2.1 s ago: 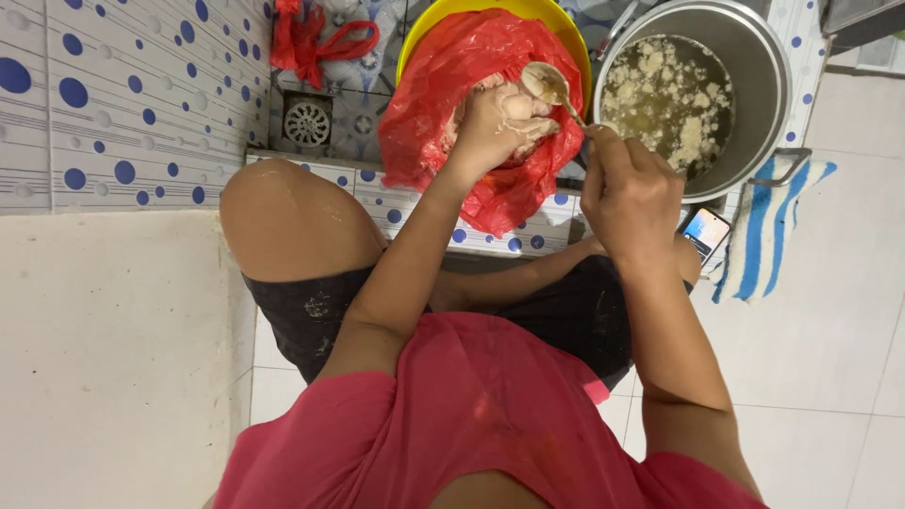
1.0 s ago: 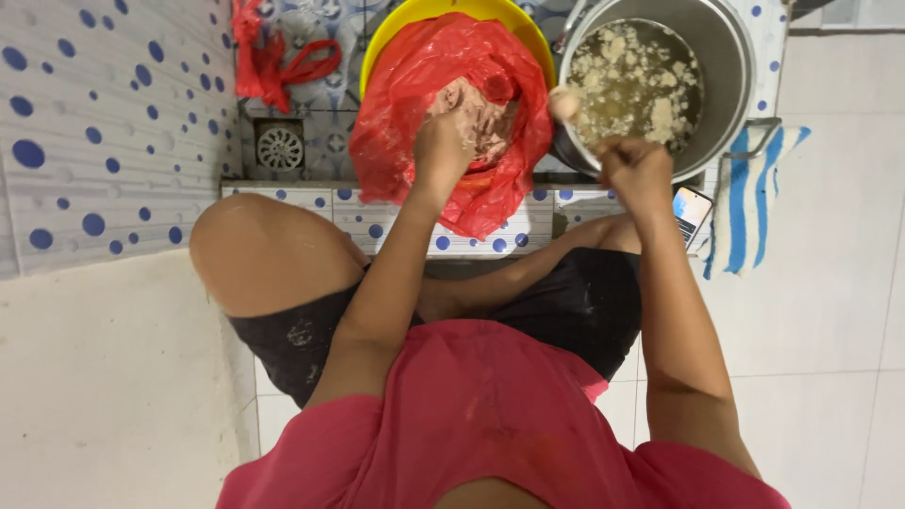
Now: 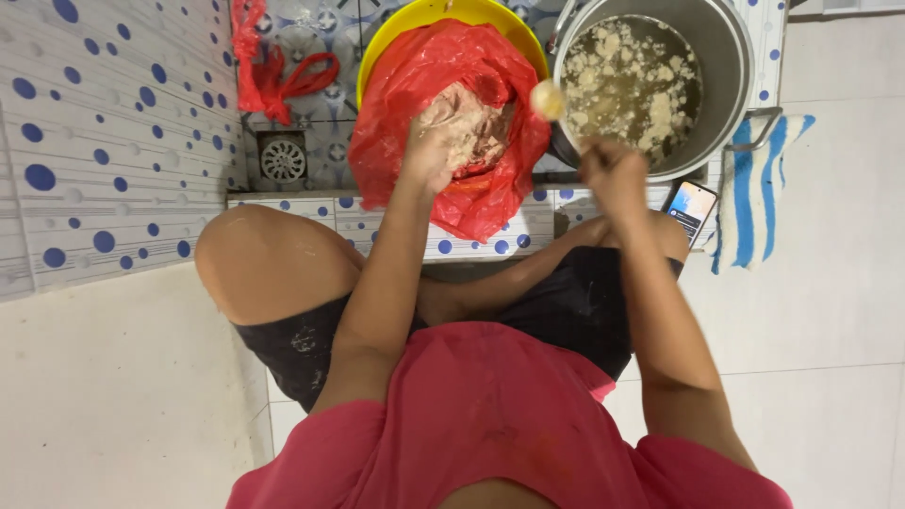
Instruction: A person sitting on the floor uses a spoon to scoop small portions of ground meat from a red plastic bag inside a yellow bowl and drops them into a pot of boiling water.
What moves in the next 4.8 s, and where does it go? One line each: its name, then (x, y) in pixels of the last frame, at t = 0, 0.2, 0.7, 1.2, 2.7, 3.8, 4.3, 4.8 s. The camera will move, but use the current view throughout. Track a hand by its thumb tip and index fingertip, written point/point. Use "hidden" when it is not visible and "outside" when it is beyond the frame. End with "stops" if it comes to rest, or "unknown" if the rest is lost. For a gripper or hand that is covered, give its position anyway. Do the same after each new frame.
metal spoon: (560, 119) (508, 160) (485, 169) (463, 179) (448, 184) (526, 156) (517, 156) (518, 156)
raw meatball: hidden hidden hidden hidden hidden (429, 122) (440, 123) (448, 124)
left hand: (481, 117)/(474, 92) (474, 118)/(478, 97) (464, 112)/(445, 122) (441, 110)/(433, 108) (416, 101)/(432, 101) (472, 138)/(452, 126) (482, 134)/(469, 119) (486, 146)/(468, 128)
right hand: (584, 150)/(578, 147) (532, 187)/(523, 179) (507, 195)/(500, 188) (486, 217)/(480, 204) (489, 213)/(472, 196) (538, 184)/(537, 173) (530, 181)/(527, 172) (529, 181)/(526, 172)

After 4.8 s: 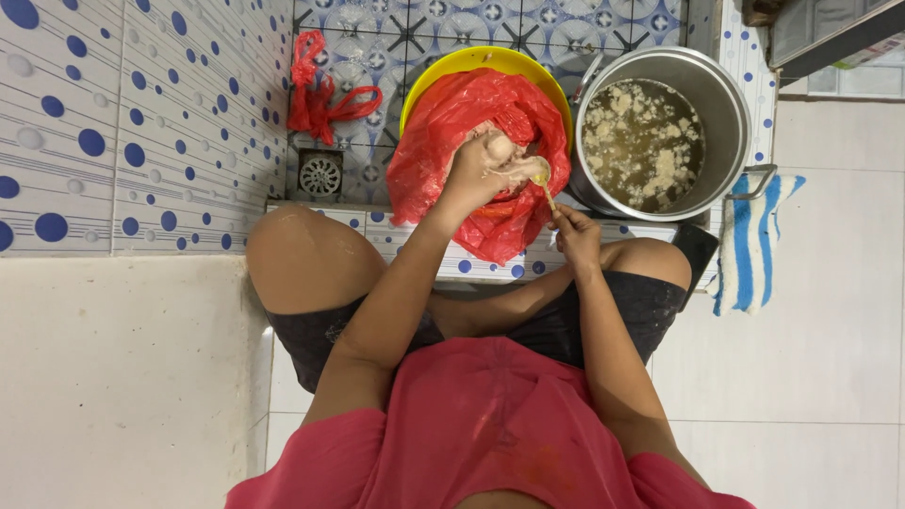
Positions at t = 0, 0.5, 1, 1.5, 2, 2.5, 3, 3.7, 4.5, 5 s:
metal spoon: (546, 188) (545, 188) (547, 188) (548, 188) (547, 188) (548, 188) (561, 167) (523, 145) (591, 162) (627, 162)
raw meatball: (499, 147) (491, 145) (491, 143) (495, 151) (493, 148) (494, 153) (488, 148) (487, 150) (576, 143) hidden
left hand: (531, 169)/(516, 153) (525, 158)/(518, 137) (528, 165)/(511, 155) (529, 171)/(521, 147) (518, 141)/(511, 159) (528, 173)/(517, 152) (523, 149)/(516, 152) (526, 167)/(516, 150) (492, 183)/(488, 171) (489, 180)/(489, 173)
right hand: (555, 211)/(552, 203) (556, 210)/(554, 202) (556, 210)/(554, 203) (557, 210)/(554, 203) (557, 210)/(555, 203) (556, 210)/(554, 203) (576, 198)/(573, 188) (557, 184)/(547, 167) (617, 188)/(609, 184) (644, 185)/(638, 179)

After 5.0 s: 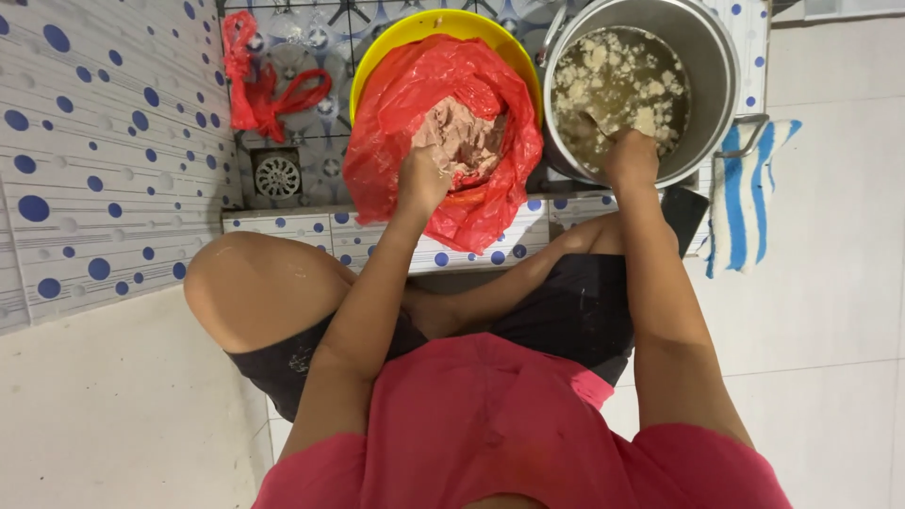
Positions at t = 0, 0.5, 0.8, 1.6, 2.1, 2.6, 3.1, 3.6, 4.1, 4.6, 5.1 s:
metal spoon: (598, 129) (605, 116) (608, 111) (603, 105) (601, 106) (602, 113) (549, 138) (507, 170) stops
raw meatball: hidden hidden hidden hidden hidden hidden hidden hidden (396, 118) (414, 122) (419, 126)
left hand: (448, 169)/(447, 161) (464, 163)/(456, 150) (453, 136)/(456, 128) (460, 155)/(463, 143) (465, 159)/(454, 150) (472, 94)/(472, 114) (438, 112)/(434, 93) (392, 90)/(401, 108) (441, 127)/(425, 125) (456, 119)/(446, 114) (460, 141)/(444, 129)
right hand: (618, 153)/(611, 146) (624, 144)/(619, 134) (627, 143)/(622, 134) (624, 135)/(618, 127) (617, 135)/(612, 125) (618, 141)/(614, 130) (570, 177)/(565, 164) (524, 194)/(518, 185) stops

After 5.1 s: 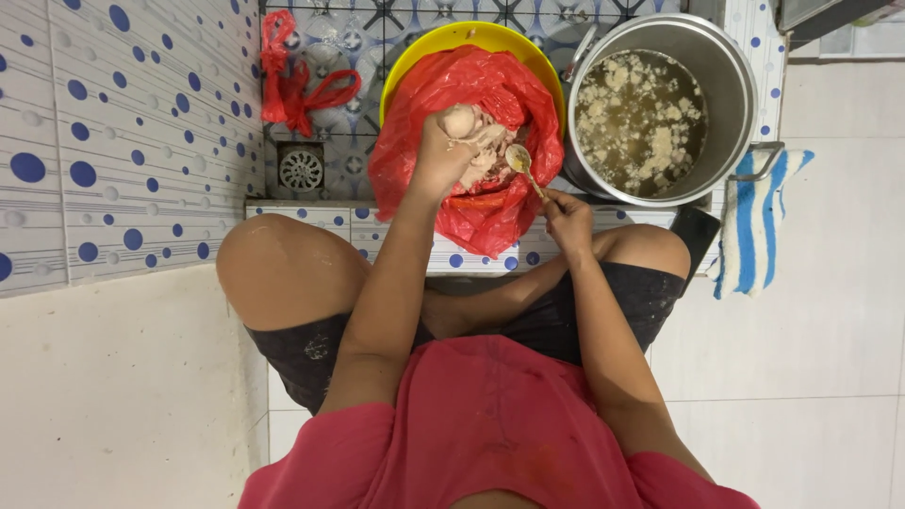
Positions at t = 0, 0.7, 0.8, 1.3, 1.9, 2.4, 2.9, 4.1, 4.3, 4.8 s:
metal spoon: (527, 174) (528, 175) (527, 176) (527, 176) (527, 177) (527, 175) (548, 135) (514, 168) (599, 137) (631, 136)
raw meatball: (458, 123) (467, 123) (464, 124) (469, 123) (465, 124) (464, 123) (472, 127) (493, 147) (584, 118) hidden
left hand: (496, 140)/(482, 128) (495, 142)/(485, 131) (499, 141)/(485, 134) (511, 136)/(497, 115) (499, 123)/(494, 136) (500, 139)/(489, 133) (514, 144)/(503, 115) (493, 160)/(487, 136) (496, 155)/(487, 137) (513, 141)/(494, 139)
right hand: (544, 199)/(538, 189) (545, 199)/(539, 190) (545, 199)/(539, 190) (544, 199)/(538, 190) (545, 200)/(538, 191) (545, 200)/(539, 191) (571, 174)/(566, 158) (554, 196)/(541, 184) (619, 171)/(609, 164) (641, 156)/(636, 149)

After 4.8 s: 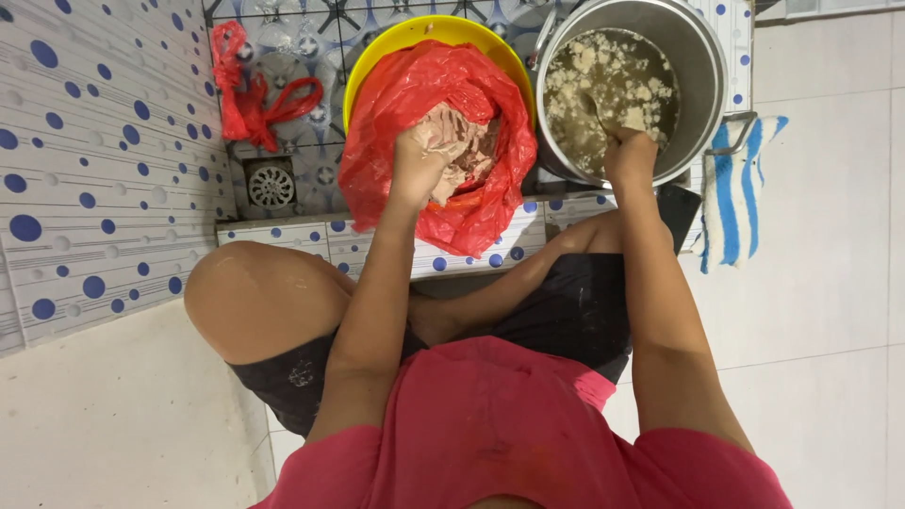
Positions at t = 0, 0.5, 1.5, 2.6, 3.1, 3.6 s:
metal spoon: (598, 119) (493, 190) (580, 132) (612, 130) (708, 36) (621, 106)
left hand: (472, 142)/(452, 142) (478, 139)/(458, 121) (460, 130)/(437, 134) (457, 110)/(434, 124) (455, 129)/(442, 110) (422, 113)/(433, 130)
right hand: (611, 139)/(605, 132) (521, 205)/(509, 197) (609, 148)/(597, 143) (625, 141)/(623, 140) (715, 98)/(713, 64) (646, 148)/(636, 129)

